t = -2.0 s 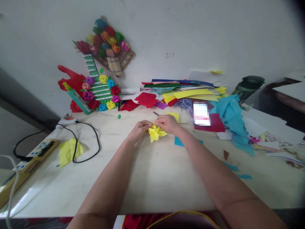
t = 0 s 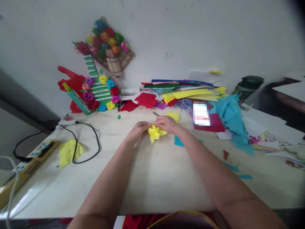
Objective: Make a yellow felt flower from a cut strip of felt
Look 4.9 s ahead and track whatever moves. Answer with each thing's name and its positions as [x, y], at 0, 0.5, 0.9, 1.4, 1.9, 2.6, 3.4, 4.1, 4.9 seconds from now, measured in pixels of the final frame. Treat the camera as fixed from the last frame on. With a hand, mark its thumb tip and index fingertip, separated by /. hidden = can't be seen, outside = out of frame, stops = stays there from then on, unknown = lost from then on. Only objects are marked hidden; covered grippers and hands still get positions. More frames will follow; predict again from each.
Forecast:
left hand: [152, 126]/[152, 128] [152, 126]/[151, 129] [152, 126]/[151, 129] [151, 126]/[152, 128] [151, 125]/[151, 126] [150, 124]/[151, 123] [150, 122]/[148, 125] [150, 121]/[149, 119] [151, 123]/[151, 124]

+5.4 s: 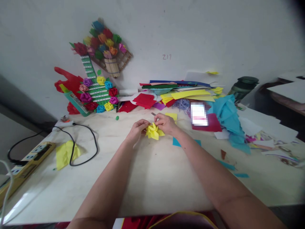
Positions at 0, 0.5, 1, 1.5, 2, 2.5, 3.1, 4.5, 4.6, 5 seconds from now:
yellow felt flower: [154, 131] [153, 129] [151, 125] [151, 121] [153, 123] [153, 125] [153, 124] [151, 126] [150, 127] [150, 132]
thin wooden stick: [152, 122] [154, 120] [155, 116] [159, 113] [159, 113] [158, 114] [160, 111] [158, 113] [157, 113] [155, 117]
left hand: [148, 124]/[150, 124] [146, 123]/[150, 121] [144, 121]/[147, 118] [143, 120]/[144, 115] [144, 120]/[144, 113] [147, 123]/[149, 120] [146, 121]/[146, 122] [146, 125]/[145, 117] [145, 124]/[145, 115] [148, 123]/[149, 124]
right hand: [158, 125]/[154, 127] [158, 123]/[154, 124] [157, 122]/[154, 118] [160, 117]/[161, 122] [158, 120]/[157, 120] [157, 121]/[156, 118] [159, 117]/[160, 119] [157, 120]/[158, 121] [157, 120]/[158, 121] [154, 123]/[157, 123]

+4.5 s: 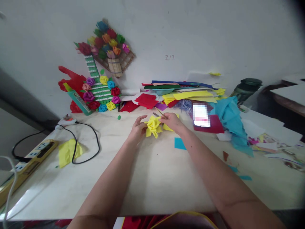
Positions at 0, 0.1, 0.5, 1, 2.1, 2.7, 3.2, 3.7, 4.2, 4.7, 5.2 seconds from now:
yellow felt flower: [153, 126] [153, 127] [152, 132] [152, 135] [150, 135] [152, 134] [151, 136] stops
thin wooden stick: [160, 113] [160, 113] [157, 117] [154, 119] [154, 123] [153, 122] [153, 124] stops
left hand: [148, 124]/[147, 117] [147, 124]/[147, 115] [150, 122]/[151, 124] [152, 126]/[152, 128] [150, 125]/[151, 127] [152, 126]/[154, 127] [151, 127]/[153, 129] stops
right hand: [159, 120]/[160, 121] [159, 120]/[161, 121] [156, 123]/[159, 123] [154, 123]/[157, 126] [156, 125]/[154, 125] [155, 124]/[153, 124] [156, 126]/[153, 125] [155, 126]/[150, 124] [154, 126]/[149, 124] [154, 125]/[153, 128] [154, 125]/[152, 126]

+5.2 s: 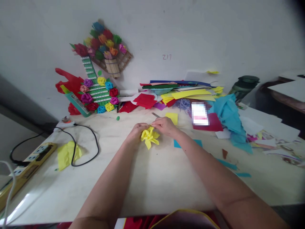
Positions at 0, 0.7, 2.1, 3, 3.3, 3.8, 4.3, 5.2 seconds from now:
thin wooden stick: [150, 125] [149, 124] hidden [166, 124] [163, 125] [164, 124] [164, 124] hidden

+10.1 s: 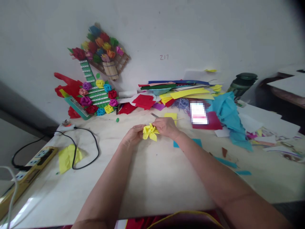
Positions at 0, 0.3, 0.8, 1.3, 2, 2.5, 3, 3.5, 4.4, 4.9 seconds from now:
yellow felt flower: [150, 132] [150, 130] [150, 129] [148, 128] [146, 123] [150, 121] [151, 124] [149, 128] [150, 134] [150, 134]
thin wooden stick: hidden hidden hidden hidden [156, 117] [156, 113] [155, 111] [150, 115] [148, 119] [147, 120]
left hand: [145, 128]/[147, 127] [144, 124]/[150, 125] [148, 131]/[149, 124] [145, 128]/[146, 123] [141, 124]/[141, 120] [143, 122]/[145, 117] [139, 119]/[146, 125] [146, 125]/[145, 123] [149, 128]/[148, 128] [148, 128]/[148, 127]
right hand: [156, 125]/[155, 129] [155, 124]/[155, 127] [154, 124]/[152, 124] [154, 124]/[152, 120] [155, 121]/[157, 124] [157, 119]/[158, 121] [157, 118]/[157, 119] [154, 123]/[153, 121] [151, 125]/[150, 122] [153, 126]/[150, 122]

